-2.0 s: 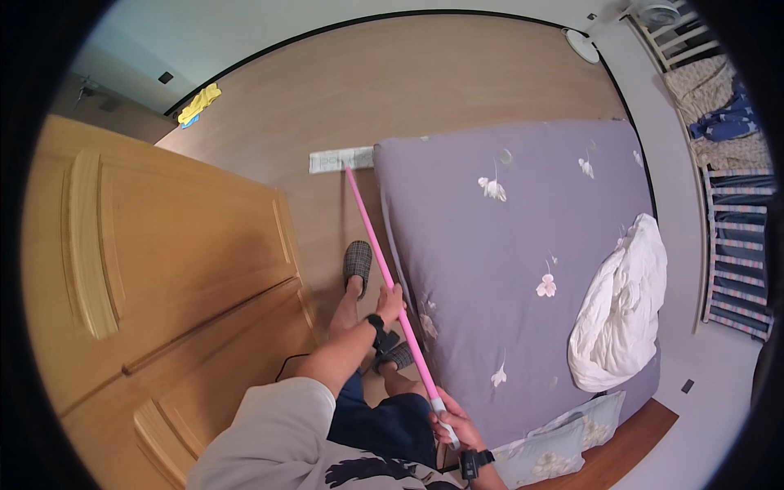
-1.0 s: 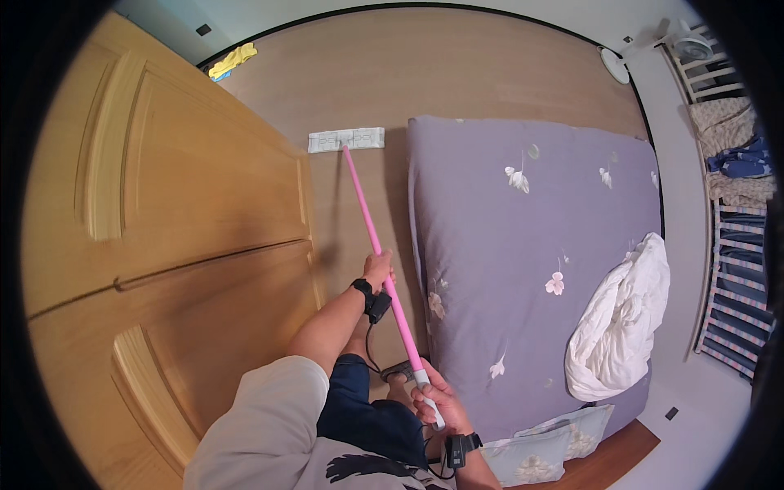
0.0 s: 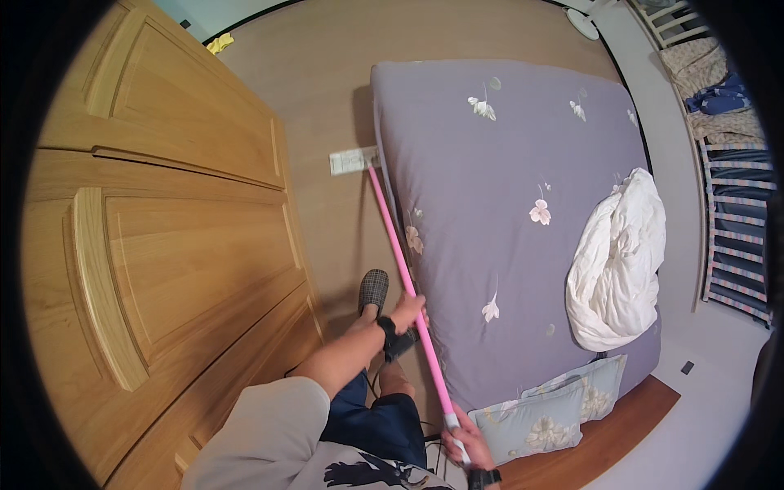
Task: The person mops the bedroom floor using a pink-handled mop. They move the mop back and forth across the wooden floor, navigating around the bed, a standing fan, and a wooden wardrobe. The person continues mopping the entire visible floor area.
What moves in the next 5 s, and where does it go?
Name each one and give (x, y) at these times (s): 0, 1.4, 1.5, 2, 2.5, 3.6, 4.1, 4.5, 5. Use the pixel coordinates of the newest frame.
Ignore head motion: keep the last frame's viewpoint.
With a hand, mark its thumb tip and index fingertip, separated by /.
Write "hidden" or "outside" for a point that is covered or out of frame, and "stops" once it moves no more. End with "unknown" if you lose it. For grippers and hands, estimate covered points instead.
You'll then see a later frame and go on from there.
pink-handled flat mop: (402, 265) (435, 347) (428, 320) (431, 338) (436, 413) (395, 380) (437, 451) (427, 423) (419, 405)
left hand: (423, 300)/(421, 303) (447, 369)/(446, 375) (436, 329)/(434, 334) (422, 322)/(426, 333) (436, 409)/(439, 420) (407, 371)/(411, 379) (454, 440)/(457, 444) (443, 413)/(445, 420) (429, 386)/(430, 391)
right hand: (454, 433)/(451, 405) (474, 485)/(470, 463) (457, 453)/(454, 429) (457, 446)/(449, 429) outside (456, 475)/(447, 457) outside outside outside/(450, 474)

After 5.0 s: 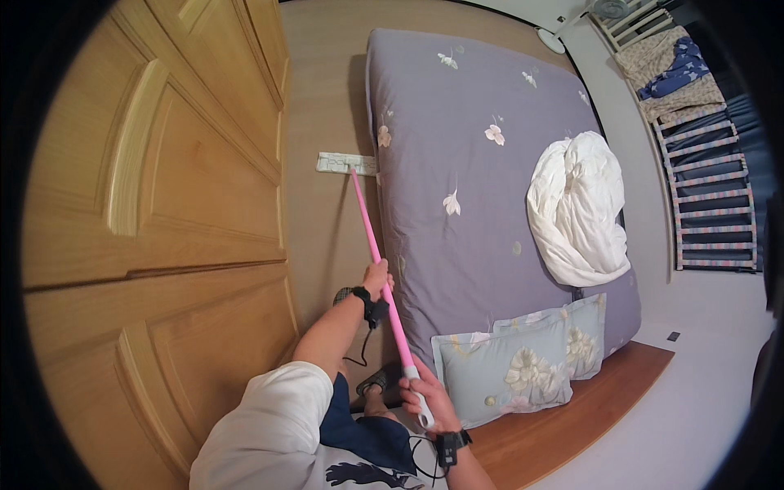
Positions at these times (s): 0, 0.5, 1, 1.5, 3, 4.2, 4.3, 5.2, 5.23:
pink-handled flat mop: (374, 247) (403, 373) (351, 278) (359, 317) (399, 314) (347, 125) (349, 128) (340, 77) (338, 70)
left hand: (386, 260)/(386, 270) (420, 384)/(421, 393) (366, 290)/(372, 304) (375, 323)/(381, 337) (408, 334)/(411, 348) (355, 149)/(357, 162) (357, 154)/(360, 168) (356, 109)/(358, 116) (353, 101)/(355, 108)
right hand: (413, 384)/(411, 356) outside/(464, 476) (411, 416)/(408, 387) (427, 450)/(420, 422) (445, 462)/(441, 434) (379, 204)/(377, 192) (390, 211)/(384, 199) (394, 102)/(388, 111) (387, 91)/(383, 101)

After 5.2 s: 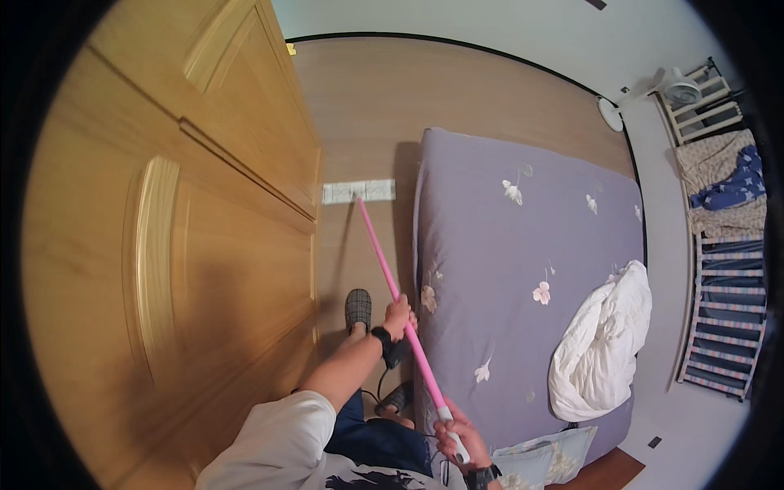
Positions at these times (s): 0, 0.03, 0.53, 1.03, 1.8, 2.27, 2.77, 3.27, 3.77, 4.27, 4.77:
pink-handled flat mop: (390, 279) (387, 266) (388, 206) (418, 246) (367, 85) (401, 129) (372, 45) (381, 18) (456, 33) (462, 67) (493, 36)
left hand: (404, 295)/(406, 309) (402, 282)/(404, 297) (396, 227)/(398, 243) (431, 278)/(435, 293) (366, 111)/(370, 120) (411, 174)/(419, 182) (374, 77)/(378, 82) (379, 45)/(380, 48) (451, 62)/(452, 66) (460, 92)/(456, 97) (479, 57)/(474, 57)
right hand: (450, 428)/(443, 398) (446, 414)/(439, 385) (437, 341)/(430, 315) (503, 397)/(491, 374) (406, 119)/(401, 121) (504, 186)/(487, 187) (417, 44)/(411, 56) (416, 14)/(411, 22) (484, 40)/(479, 48) (471, 43)/(467, 69) (463, 12)/(463, 24)

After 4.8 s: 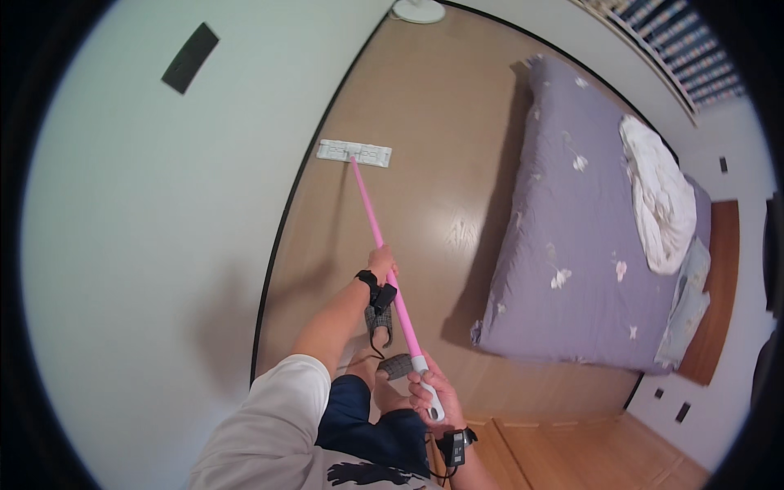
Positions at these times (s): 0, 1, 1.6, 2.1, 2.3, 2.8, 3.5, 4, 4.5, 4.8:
pink-handled flat mop: (377, 235) (492, 282) (453, 305) (427, 330) (452, 240) (444, 138) (379, 200) (386, 54) (397, 68) (409, 64)
left hand: (384, 244)/(389, 257) (481, 302)/(474, 320) (438, 327)/(429, 337) (419, 357)/(414, 364) (446, 270)/(439, 285) (439, 159)/(432, 175) (391, 244)/(392, 255) (392, 80)/(392, 90) (404, 107)/(405, 117) (415, 106)/(413, 114)
right hand: (427, 376)/(419, 351) (462, 431)/(464, 406) (407, 451)/(409, 428) (400, 485)/(403, 460) (435, 396)/(434, 371) (447, 231)/(448, 218) (418, 356)/(419, 325) (381, 83)/(387, 87) (406, 104)/(411, 111) (432, 91)/(431, 98)

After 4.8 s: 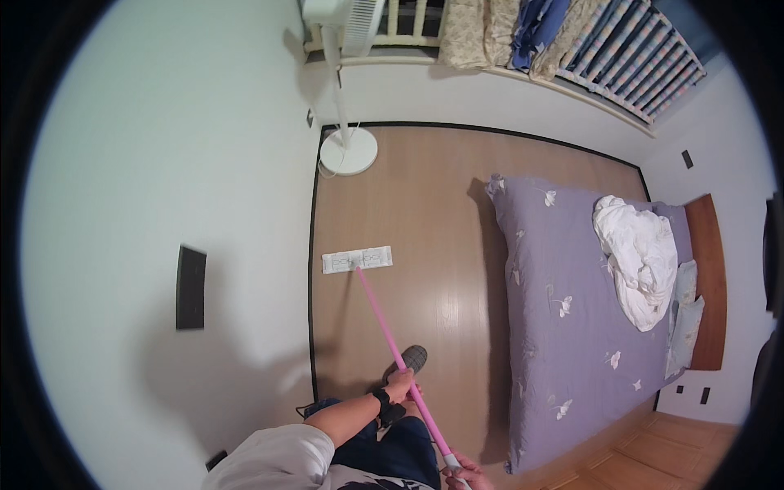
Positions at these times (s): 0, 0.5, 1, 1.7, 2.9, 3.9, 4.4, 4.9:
pink-handled flat mop: (393, 347) (372, 231) (424, 249) (450, 166) (458, 92) (499, 93) (510, 104) (554, 115)
left hand: (410, 368)/(411, 376) (383, 251)/(386, 262) (441, 286)/(442, 297) (478, 190)/(492, 194) (488, 99)/(494, 105) (515, 95)/(520, 98) (516, 109)/(522, 110) (564, 112)/(568, 114)
right hand: (455, 474)/(448, 453) (419, 327)/(413, 305) (507, 350)/(493, 350) (576, 152)/(559, 162) (550, 50)/(539, 58) (571, 58)/(562, 67) (576, 76)/(566, 83) (607, 72)/(603, 83)

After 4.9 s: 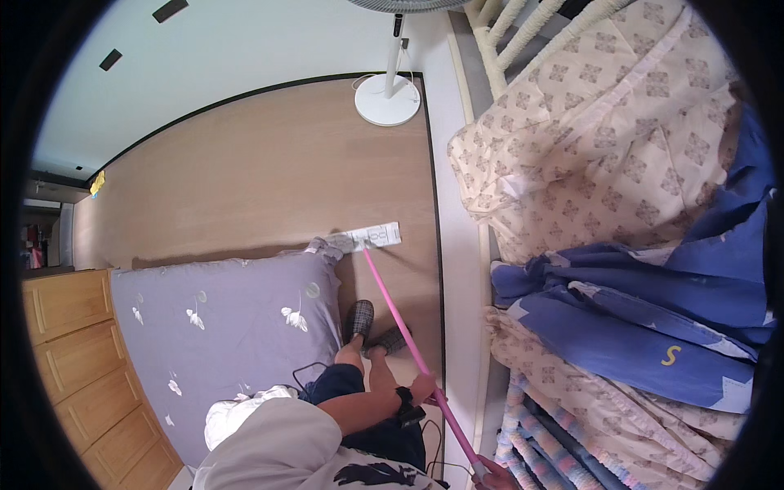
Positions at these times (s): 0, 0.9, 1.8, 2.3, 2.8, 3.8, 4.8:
pink-handled flat mop: (412, 347) (391, 325) (407, 307) (429, 412) (422, 409) (413, 470) (426, 449)
left hand: (435, 373)/(436, 381) (389, 322)/(400, 332) (399, 301)/(407, 315) (428, 418)/(433, 426) (420, 410)/(427, 419) (413, 468)/(421, 472) (420, 434)/(425, 442)
right hand: (489, 474)/(477, 458) (435, 433)/(422, 429) (429, 409)/(418, 397) outside/(444, 482) (447, 489)/(439, 477) outside outside

